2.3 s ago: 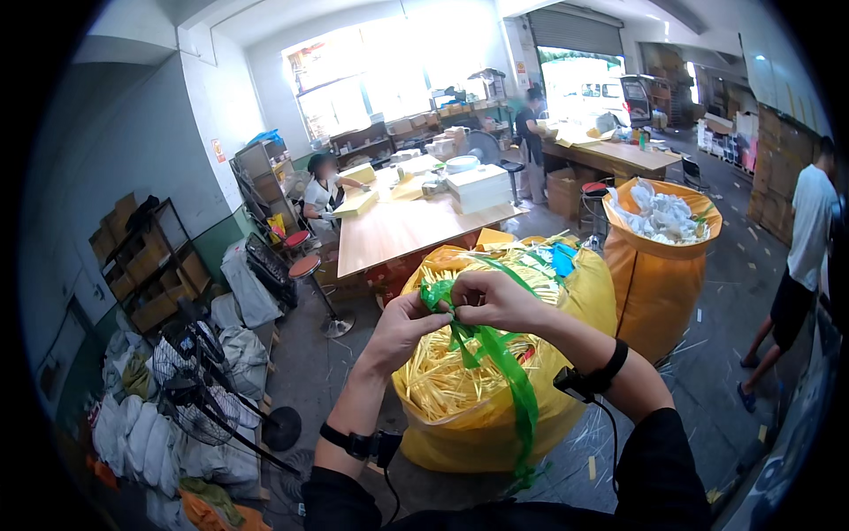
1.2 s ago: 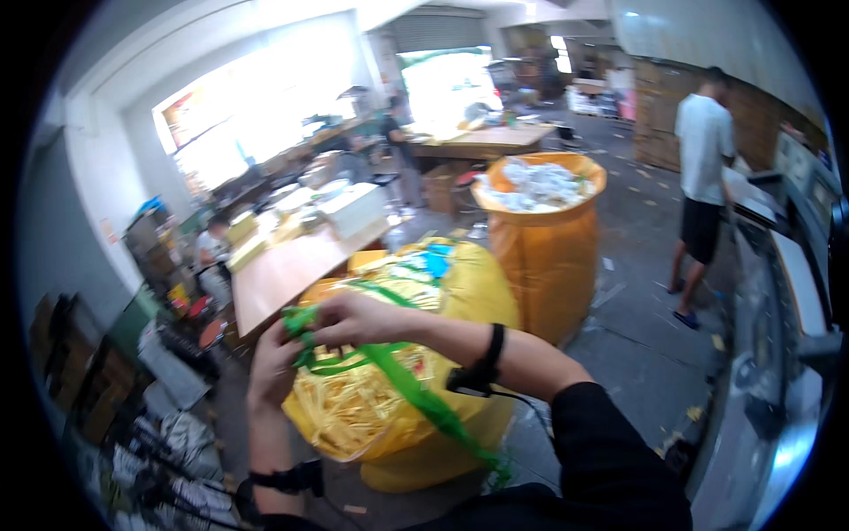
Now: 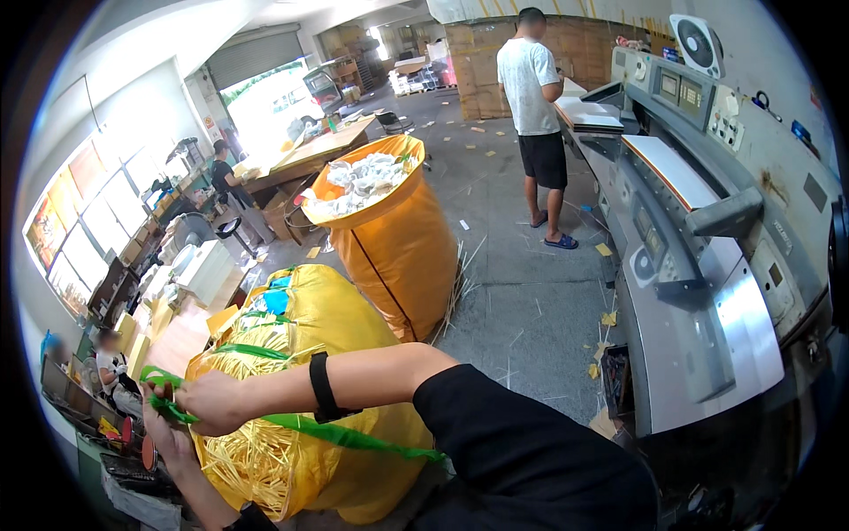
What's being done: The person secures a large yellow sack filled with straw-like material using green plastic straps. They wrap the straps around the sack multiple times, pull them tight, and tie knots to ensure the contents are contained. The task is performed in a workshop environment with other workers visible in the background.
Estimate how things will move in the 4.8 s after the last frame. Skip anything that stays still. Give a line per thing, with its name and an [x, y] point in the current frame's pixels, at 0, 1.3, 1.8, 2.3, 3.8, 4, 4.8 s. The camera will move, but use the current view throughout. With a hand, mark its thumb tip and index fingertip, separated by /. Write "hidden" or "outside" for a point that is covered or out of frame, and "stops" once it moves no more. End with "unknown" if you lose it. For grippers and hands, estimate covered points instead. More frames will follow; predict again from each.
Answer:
green plastic strap: [312, 427] [221, 410] [225, 401] [305, 422] outside [388, 529] outside
left hand: [143, 385]/[150, 382] [131, 416]/[139, 418] [140, 405]/[146, 401] [208, 507]/[213, 517] outside outside outside/[266, 528]
right hand: [199, 426]/[201, 408] [156, 447]/[157, 448] [186, 433]/[181, 424] [250, 479]/[232, 448] [485, 489]/[492, 481] [533, 482]/[538, 475] [785, 361]/[781, 357]

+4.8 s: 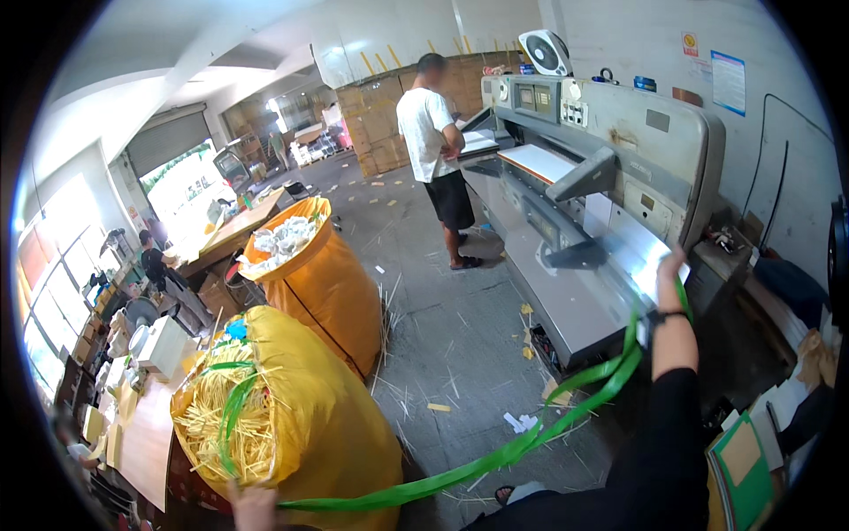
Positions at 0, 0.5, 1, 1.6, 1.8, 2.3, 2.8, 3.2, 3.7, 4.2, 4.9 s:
green plastic strap: [478, 467] [392, 475] [359, 414] [372, 404] [369, 402] [371, 405] [272, 422] [270, 414] [233, 376] [254, 383] [246, 378]
yellow sack of paper strips: [285, 418] [285, 418] [285, 418] [285, 418] [285, 418] [285, 418] [281, 440] [272, 440] stops
left hand: [266, 510]/[262, 505] [307, 404]/[315, 391] [257, 384]/[262, 377] [310, 366]/[317, 364] [333, 355]/[341, 355] [255, 395]/[252, 389] [180, 445]/[181, 446] [170, 447]/[171, 444] [183, 442]/[182, 438] [185, 434]/[181, 432] [184, 443]/[184, 440]
right hand: [666, 244]/[662, 244] [377, 462]/[370, 453] [463, 427]/[465, 423] [496, 387]/[474, 384] [356, 350]/[346, 328] [321, 177]/[314, 180] [239, 273]/[235, 275] [184, 369]/[181, 373] [183, 410]/[186, 414] [174, 420]/[176, 421] [172, 421]/[170, 420]

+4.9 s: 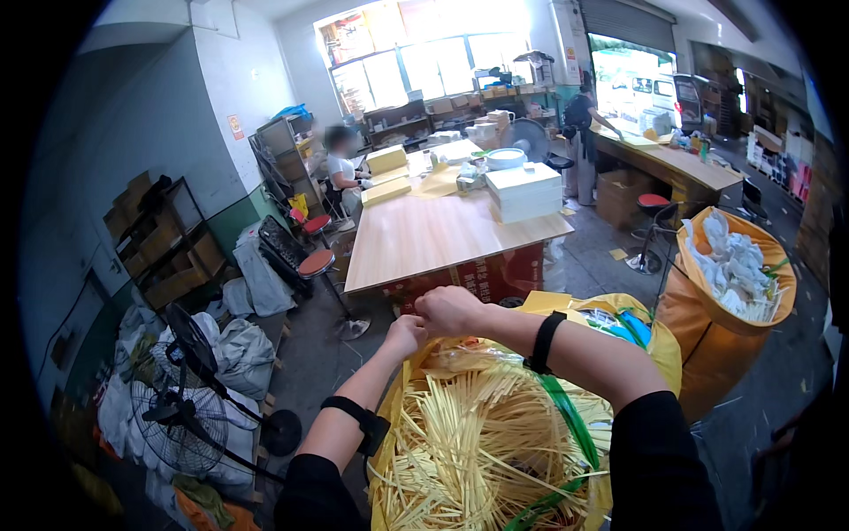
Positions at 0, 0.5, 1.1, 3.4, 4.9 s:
green plastic strap: [570, 418] [576, 420] [580, 424] outside [388, 447]
yellow sack of paper strips: [504, 422] [509, 418] [510, 418] outside [505, 451]
right hand: [431, 330]/[433, 321] [450, 341]/[455, 337] [434, 337]/[449, 326] outside [472, 374]/[478, 367]

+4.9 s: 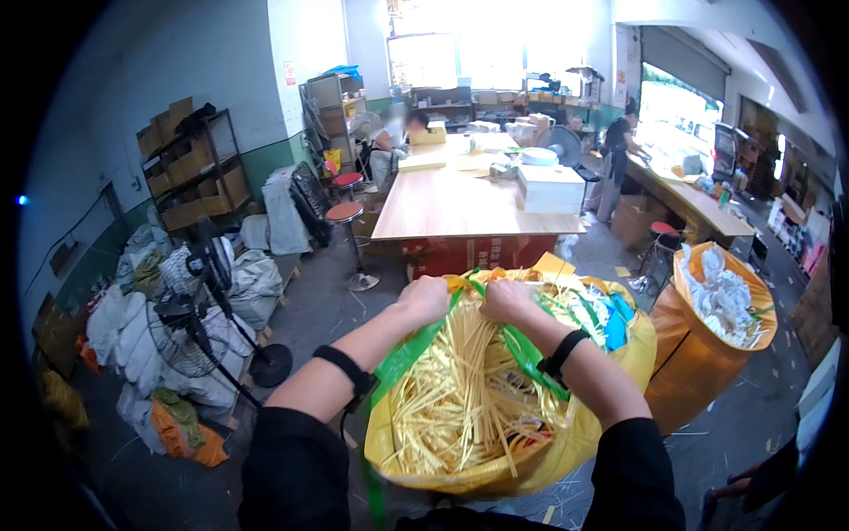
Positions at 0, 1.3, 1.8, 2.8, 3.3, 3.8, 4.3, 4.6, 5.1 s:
green plastic strap: [405, 353] [379, 393] [373, 423] [381, 358] [417, 467] outside outside outside [600, 519]
yellow sack of paper strips: [501, 378] [495, 376] [496, 381] [501, 389] [515, 395] stops
left hand: [443, 300]/[437, 298] [448, 337]/[436, 342] [450, 369]/[433, 373] [388, 381]/[370, 366] [421, 502]/[425, 501] outside [275, 497]/[292, 486] [261, 505]/[264, 484] outside
right hand: [489, 303]/[494, 301] [487, 305]/[498, 321] [477, 317]/[479, 326] [423, 424]/[418, 387] [461, 417]/[462, 378] outside [615, 525]/[618, 519] [620, 513]/[621, 505] [559, 530]/outside

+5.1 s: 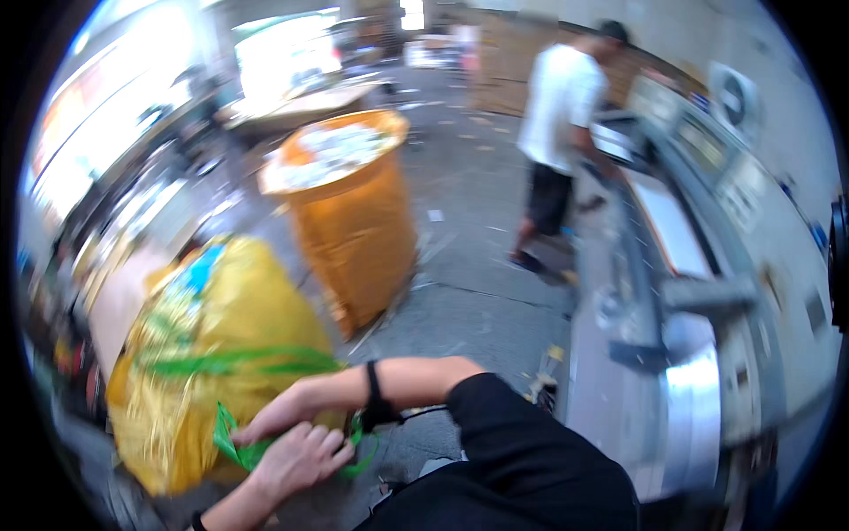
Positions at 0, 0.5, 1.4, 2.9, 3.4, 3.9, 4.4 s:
green plastic strap: [259, 398] [270, 382] [198, 381] [228, 366] [222, 363] [234, 361] [192, 358]
left hand: [330, 460]/[344, 447] [323, 452]/[327, 449] [205, 418]/[184, 421] [211, 408]/[217, 410] [224, 402]/[224, 401] [223, 406]/[221, 409] [221, 406]/[212, 406]
right hand: [240, 431]/[253, 449] [283, 319]/[282, 325] [213, 388]/[218, 368] [254, 384]/[245, 385] [239, 398]/[241, 402] [226, 398]/[235, 395] [221, 395]/[202, 383]

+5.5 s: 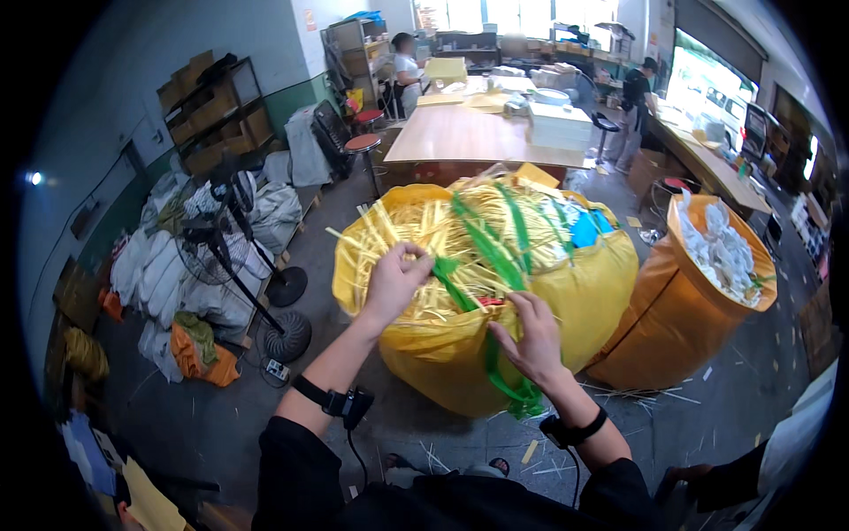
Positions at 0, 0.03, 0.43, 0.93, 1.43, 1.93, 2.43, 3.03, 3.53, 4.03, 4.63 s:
green plastic strap: [464, 295] [453, 290] [298, 290] [267, 234] [206, 245] [290, 163] [521, 362] [496, 343] [488, 337] [500, 307] [521, 262]
yellow sack of paper strips: [480, 289] [477, 290] [423, 291] [434, 291] [420, 272] [484, 295] [484, 295] [484, 295] [487, 286] [472, 288] [463, 281]
left hand: [426, 263]/[421, 259] [409, 253]/[405, 248] [123, 264]/[124, 258] [112, 327]/[111, 325] [124, 397]/[122, 396] [168, 306]/[169, 302] [296, 213]/[304, 202] [510, 237]/[517, 218] [390, 202]/[389, 203] [386, 208]/[392, 205] [398, 190]/[401, 199]
right hand: [491, 328]/[509, 296] [486, 328]/[504, 294] [333, 292]/[343, 286] [185, 227]/[208, 238] [181, 210]/[200, 228] [287, 30]/[299, 24] [721, 422]/[720, 429] [554, 244]/[551, 247] [405, 247]/[409, 244] [402, 247]/[398, 233] [456, 169]/[461, 173]

